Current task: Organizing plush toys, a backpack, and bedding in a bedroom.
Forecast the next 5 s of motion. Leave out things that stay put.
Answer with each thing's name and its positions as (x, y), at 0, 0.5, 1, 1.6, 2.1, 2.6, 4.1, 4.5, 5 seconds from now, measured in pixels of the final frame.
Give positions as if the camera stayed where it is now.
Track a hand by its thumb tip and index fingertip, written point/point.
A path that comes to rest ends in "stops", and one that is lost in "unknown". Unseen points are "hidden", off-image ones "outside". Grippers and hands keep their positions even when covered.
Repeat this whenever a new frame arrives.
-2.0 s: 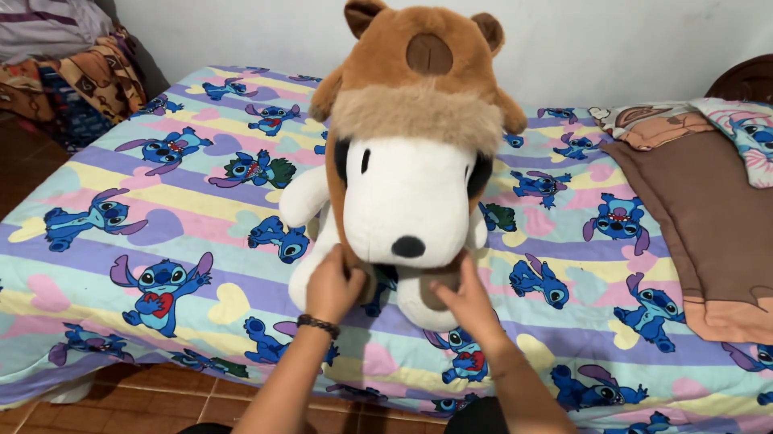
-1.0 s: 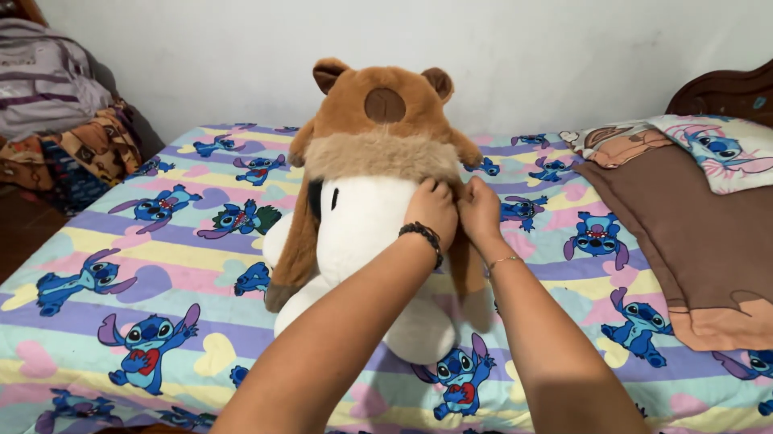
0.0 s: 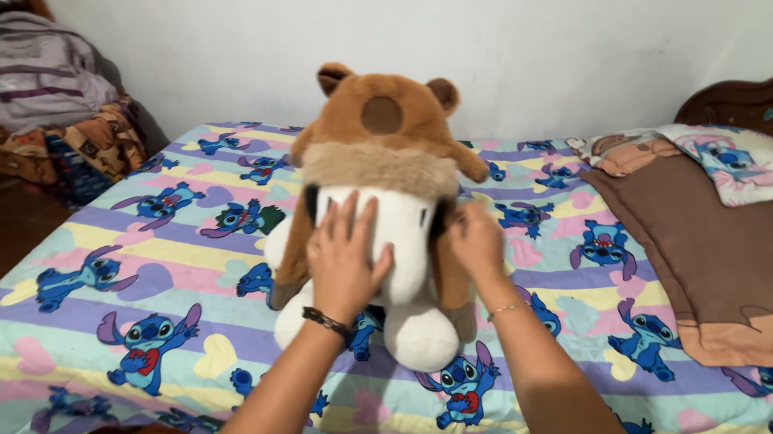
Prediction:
white Snoopy plush toy: (377, 241) (379, 240) (379, 247) (384, 251) (387, 257) (388, 246) (400, 240) (401, 235) (406, 236)
brown capybara plush hat: (380, 133) (390, 140) (384, 144) (383, 157) (385, 151) (383, 148) (386, 142) stops
left hand: (386, 246)/(367, 201) (329, 196)/(306, 172) (331, 215)/(327, 193) (360, 206)/(358, 188) (366, 211)/(342, 172) (419, 254)/(335, 198) (323, 325)/(293, 307) (316, 326)/(298, 307) (316, 327)/(298, 307)
right hand: (452, 226)/(458, 209) (384, 183)/(382, 147) (398, 205)/(412, 170) (424, 211)/(425, 196) (456, 133)/(473, 113) (428, 98)/(430, 64) (413, 388)/(423, 349) (317, 333)/(329, 294) (404, 344)/(403, 327)

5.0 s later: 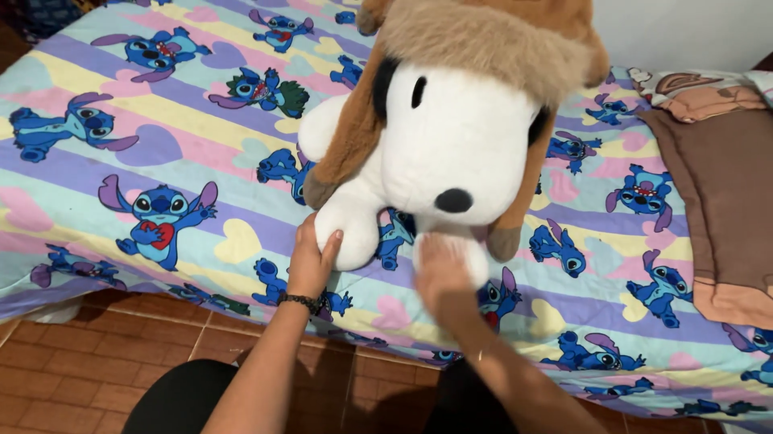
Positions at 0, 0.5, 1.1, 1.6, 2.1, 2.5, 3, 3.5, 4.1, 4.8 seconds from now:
white Snoopy plush toy: (449, 151) (442, 160) (454, 159) (465, 158) (463, 156) (446, 151) (460, 144) (459, 139) (456, 139) (446, 165)
left hand: (338, 234)/(318, 210) (337, 235)/(316, 213) (376, 171)/(439, 179) (379, 164)/(446, 172) (378, 164)/(432, 178) (371, 155)/(424, 163) (460, 180)/(398, 118) (448, 196)/(386, 112) (429, 209)/(376, 118) (382, 138)/(379, 124)
right hand: (430, 263)/(435, 247) (420, 229)/(435, 158) (410, 219)/(403, 160) (386, 225)/(390, 187) (401, 282)/(382, 228) (427, 270)/(413, 237) (460, 172)/(527, 109) (463, 186)/(518, 109) (462, 202)/(511, 122) (490, 182)/(501, 156)

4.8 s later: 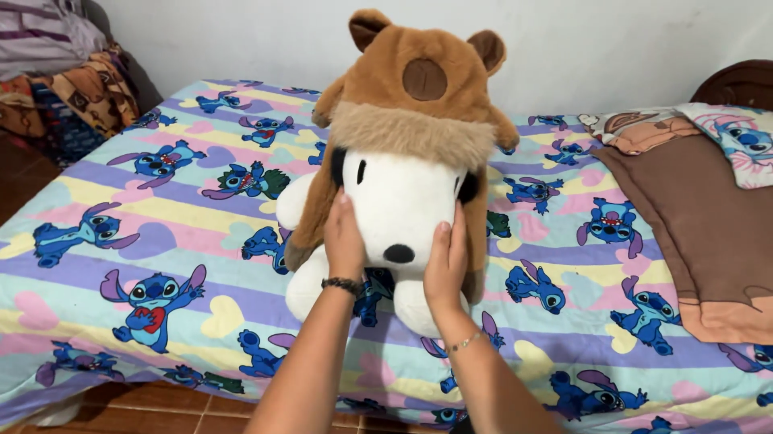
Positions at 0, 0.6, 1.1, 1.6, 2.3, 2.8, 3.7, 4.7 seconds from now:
white Snoopy plush toy: (399, 215) (400, 199) (394, 203) (407, 197) (411, 209) (406, 214) (421, 213) (397, 206)
left hand: (347, 198)/(346, 186) (348, 219)/(378, 213) (350, 217)/(379, 211) (301, 250)/(299, 246) (321, 187)/(316, 194) (269, 225)/(271, 230) (349, 274)/(307, 249) (346, 274)/(311, 254)
right hand: (443, 224)/(453, 200) (403, 206)/(421, 145) (381, 222)/(372, 167) (336, 308)/(316, 272) (311, 312)/(310, 279) (311, 312)/(310, 280) (436, 307)/(456, 283) (451, 180)/(470, 138)

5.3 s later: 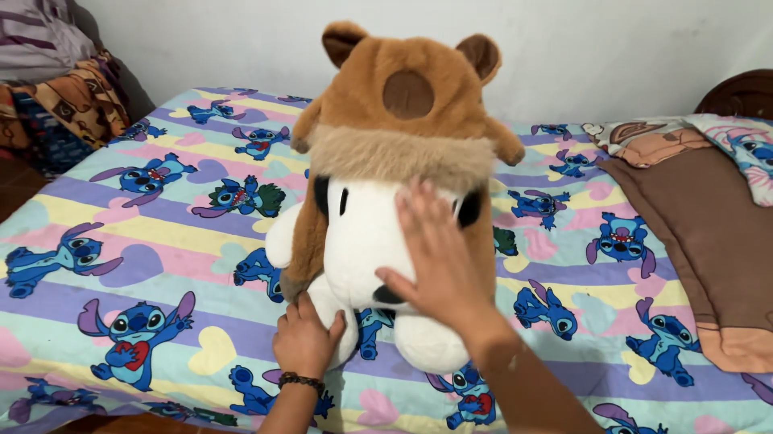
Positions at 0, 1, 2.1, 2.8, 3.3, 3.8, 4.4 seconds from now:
white Snoopy plush toy: (386, 244) (403, 251) (401, 308) (394, 287) (389, 320) (447, 252) (564, 91)
brown capybara plush hat: (406, 115) (406, 115) (406, 115) (406, 115) (410, 173) (470, 122) (565, 36)
left hand: (341, 313)/(303, 293) (341, 312)/(303, 291) (315, 375)/(294, 347) (315, 341)/(369, 347) unknown
right hand: (378, 268)/(401, 194) (417, 342)/(430, 304) (462, 411)/(445, 376) (545, 103)/(509, 135) (467, 154)/(451, 167) (503, 133)/(487, 142) outside/(606, 13)

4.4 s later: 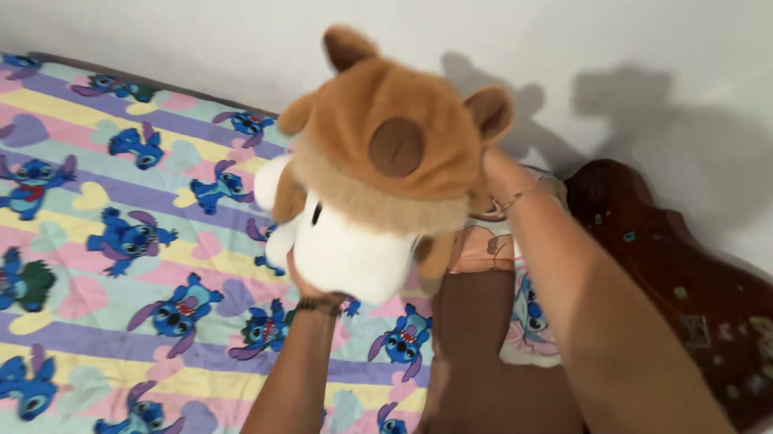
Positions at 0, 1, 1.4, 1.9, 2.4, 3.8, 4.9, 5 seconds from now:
white Snoopy plush toy: (350, 247) (433, 159) (440, 155) (440, 155) (440, 155) (440, 155) hidden hidden
brown capybara plush hat: (389, 147) (457, 82) (467, 79) (467, 79) (467, 79) hidden hidden hidden
left hand: (301, 234)/(334, 210) (409, 185)/(402, 182) (383, 302)/(367, 269) unknown
right hand: (444, 144)/(431, 147) (462, 133)/(485, 97) (423, 218)/(422, 202) unknown

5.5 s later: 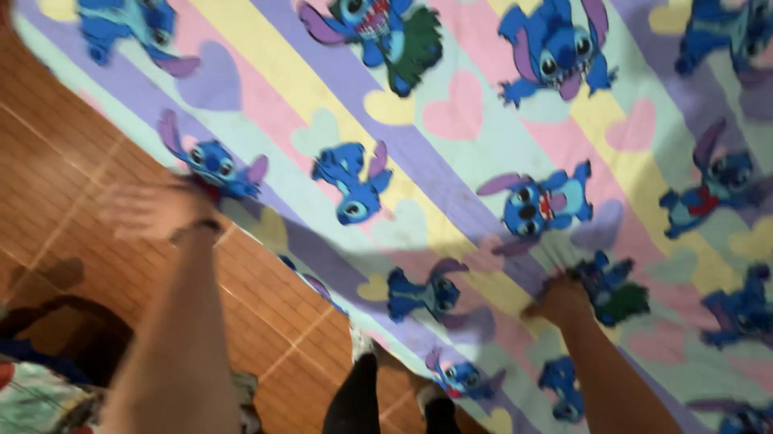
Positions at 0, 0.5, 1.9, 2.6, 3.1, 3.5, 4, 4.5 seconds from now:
left hand: (217, 172)/(158, 170) (231, 157)/(219, 149) (369, 17)/outside outside outside outside (399, 4)/outside outside
right hand: (524, 323)/(559, 288) (518, 328)/(549, 292) (423, 110)/(452, 59) (423, 118)/(453, 69) (419, 40)/outside outside outside outside

